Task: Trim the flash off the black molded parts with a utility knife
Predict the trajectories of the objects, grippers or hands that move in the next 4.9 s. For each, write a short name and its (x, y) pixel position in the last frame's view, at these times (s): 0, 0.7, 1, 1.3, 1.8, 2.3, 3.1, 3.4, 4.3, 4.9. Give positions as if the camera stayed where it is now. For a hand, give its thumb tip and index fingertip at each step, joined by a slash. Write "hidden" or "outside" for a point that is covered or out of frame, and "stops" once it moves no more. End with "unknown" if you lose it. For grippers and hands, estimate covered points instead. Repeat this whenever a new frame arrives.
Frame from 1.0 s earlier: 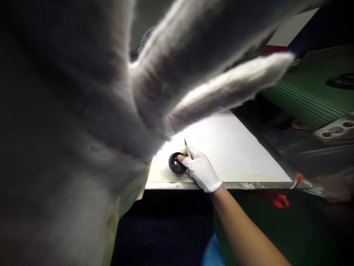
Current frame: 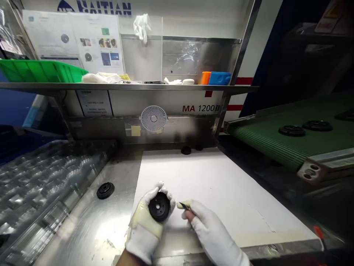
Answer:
utility knife: (189, 210) (176, 211) (175, 214) (176, 206) (171, 217) (166, 223) (173, 215) (167, 224) (170, 226) (170, 224)
black molded disc: (159, 206) (161, 205) (163, 201) (159, 205) (158, 205) (159, 206) (158, 209) (158, 208) (157, 214) (158, 215)
left hand: (158, 187)/(160, 184) (158, 189)/(160, 184) (158, 189)/(159, 180) (158, 187)/(159, 184) (156, 189)/(158, 181) (155, 188)/(154, 184) (156, 192)/(157, 185) (155, 192)/(154, 184) (156, 194)/(155, 192) (157, 195)/(156, 193)
right hand: (189, 209)/(186, 215) (174, 210)/(175, 223) (173, 213)/(172, 224) (176, 208)/(176, 217) (171, 215)/(168, 223) (168, 222)/(165, 230) (173, 220)/(169, 227) (168, 225)/(164, 231) (171, 228)/(167, 234) (173, 228)/(169, 232)

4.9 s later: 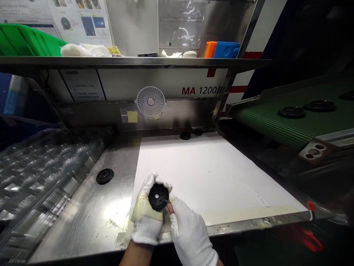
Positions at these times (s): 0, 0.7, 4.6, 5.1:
black molded disc: (159, 197) (159, 194) (167, 206) (167, 214)
left hand: (157, 179)/(156, 177) (158, 180)/(154, 174) (163, 181)/(166, 181) (164, 185)/(165, 184)

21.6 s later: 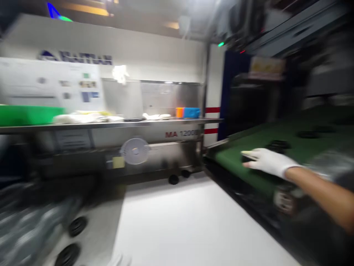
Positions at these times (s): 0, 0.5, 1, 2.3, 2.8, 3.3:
utility knife: (252, 156) (222, 196) (171, 265) outside outside outside
black molded disc: (249, 160) (212, 210) outside outside outside outside

